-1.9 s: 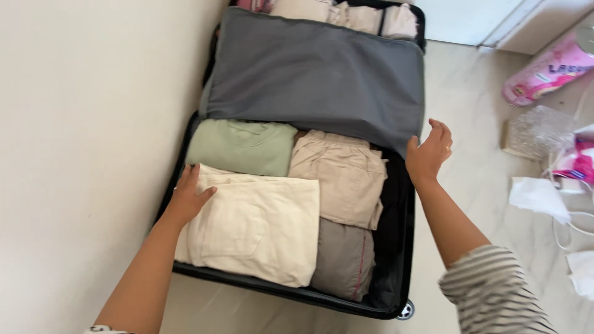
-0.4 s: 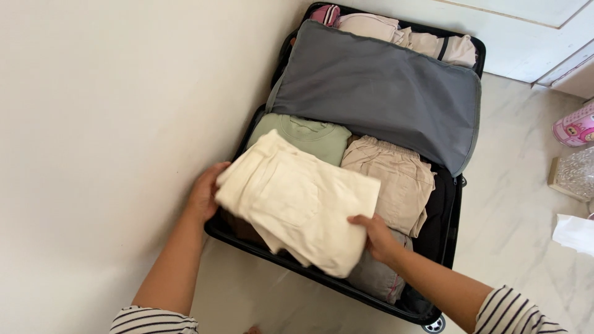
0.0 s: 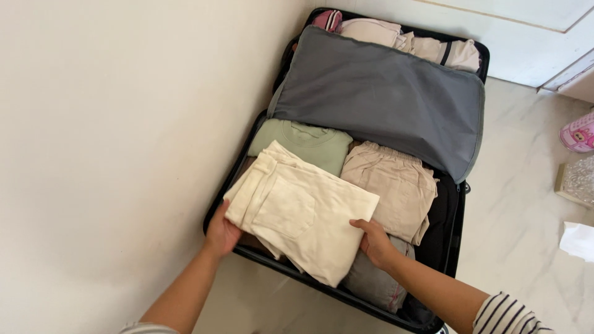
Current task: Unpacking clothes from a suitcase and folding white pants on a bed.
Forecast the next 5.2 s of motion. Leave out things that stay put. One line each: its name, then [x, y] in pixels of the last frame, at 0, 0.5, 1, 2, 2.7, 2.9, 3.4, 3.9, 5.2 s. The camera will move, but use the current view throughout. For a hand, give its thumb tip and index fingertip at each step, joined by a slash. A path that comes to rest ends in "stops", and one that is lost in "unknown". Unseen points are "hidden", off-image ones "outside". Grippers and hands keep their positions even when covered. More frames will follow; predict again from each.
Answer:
left hand: [228, 199]/[242, 195] [271, 228]/[269, 222] [251, 186]/[261, 192] unknown
right hand: [352, 220]/[349, 216] [379, 175]/[350, 191] [369, 184]/[349, 162] unknown

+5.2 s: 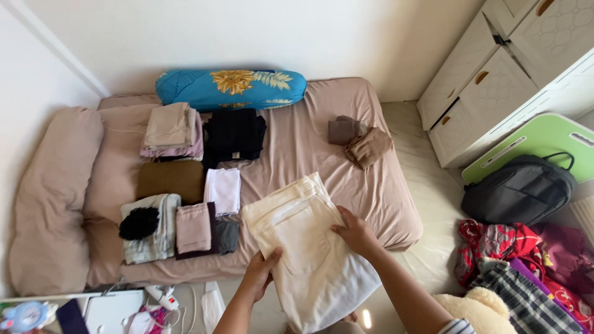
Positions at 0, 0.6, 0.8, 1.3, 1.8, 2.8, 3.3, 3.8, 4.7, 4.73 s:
white pants: [311, 250] [311, 196] [307, 192] [315, 177] [314, 174] [340, 170] [309, 167] [312, 171] [325, 174] [325, 175]
left hand: [277, 247]/[279, 244] [300, 214]/[307, 214] [301, 208]/[303, 209] [272, 198]/[270, 195] [284, 185]/[282, 188] [309, 189]/[309, 180] [232, 169]/[231, 162] [212, 169]/[217, 162] [274, 149]/[266, 147] [284, 147]/[277, 145]
right hand: [331, 226]/[339, 205] [309, 175]/[302, 171] [305, 172]/[295, 171] [288, 191]/[289, 179] [297, 173]/[298, 173] [401, 166]/[396, 163] [402, 167]/[404, 165] [401, 172]/[405, 168] [397, 171]/[399, 168] [396, 171]/[398, 168]

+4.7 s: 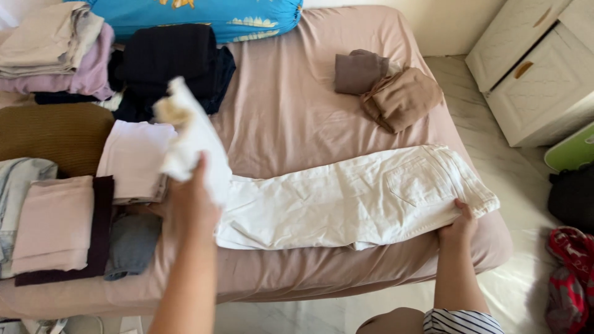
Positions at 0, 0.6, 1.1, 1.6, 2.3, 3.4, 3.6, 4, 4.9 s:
white pants: [316, 206] [337, 203] [356, 204] [352, 203] [355, 198] [315, 202] [325, 202] [357, 202] [369, 207]
left hand: [205, 157]/[196, 150] [437, 203]/[447, 173] [332, 252]/[340, 198] [292, 241]/[269, 215] [331, 244]/[322, 210] [339, 211]/[340, 193] [359, 221]/[350, 200] [344, 212]/[334, 190] [288, 170]/[288, 172]
right hand: [456, 201]/[458, 193] [427, 211]/[427, 204] [437, 203]/[430, 194] [423, 205]/[429, 199] [446, 199]/[464, 211] [320, 230]/[305, 206] [372, 201]/[373, 196] [436, 205]/[459, 202] [320, 261]/[326, 249]

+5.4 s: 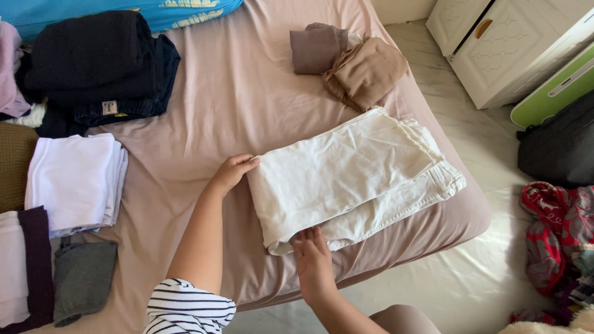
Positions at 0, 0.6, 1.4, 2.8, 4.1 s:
white pants: [351, 184] [343, 187] [333, 190] [329, 185] [287, 202]
left hand: [258, 159]/[260, 164] [244, 170]/[242, 166] [318, 227]/[320, 200] [330, 216]/[324, 194] [289, 197]/[267, 170]
right hand: [304, 238]/[310, 222] [258, 254]/[253, 245] [384, 176]/[423, 162] [374, 184]/[383, 174] [323, 204]/[315, 188]

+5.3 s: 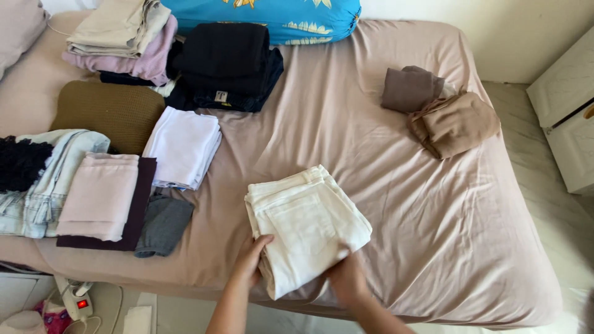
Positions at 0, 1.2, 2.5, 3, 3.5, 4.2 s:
white pants: [304, 227] [251, 153] [261, 202] stops
left hand: [268, 235]/[267, 230] [215, 162]/[209, 141] unknown
right hand: [342, 242]/[328, 240] [274, 178]/[289, 162] outside unknown

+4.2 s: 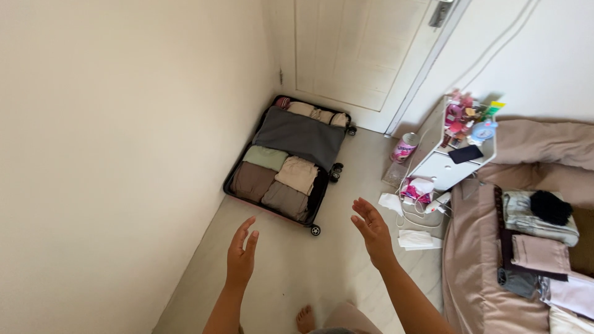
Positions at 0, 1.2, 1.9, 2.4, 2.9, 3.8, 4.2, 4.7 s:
beige elastic-waist shorts: [297, 174] [297, 174] [297, 174] [297, 174] [297, 174] [291, 194] [292, 178] [307, 140]
left hand: [256, 233]/[255, 218] [250, 120]/[248, 116] [249, 105]/[251, 104] [271, 142]/[270, 143] [272, 171]/[269, 174] [273, 195]/[269, 197] [276, 186]/[274, 187] [287, 135]/[290, 136]
right hand: [355, 217]/[359, 200] [317, 116]/[322, 109] [311, 126]/[312, 127] [314, 159]/[316, 159] [307, 190]/[312, 192] [304, 191]/[307, 190] [304, 181]/[304, 182] [330, 136]/[327, 135]

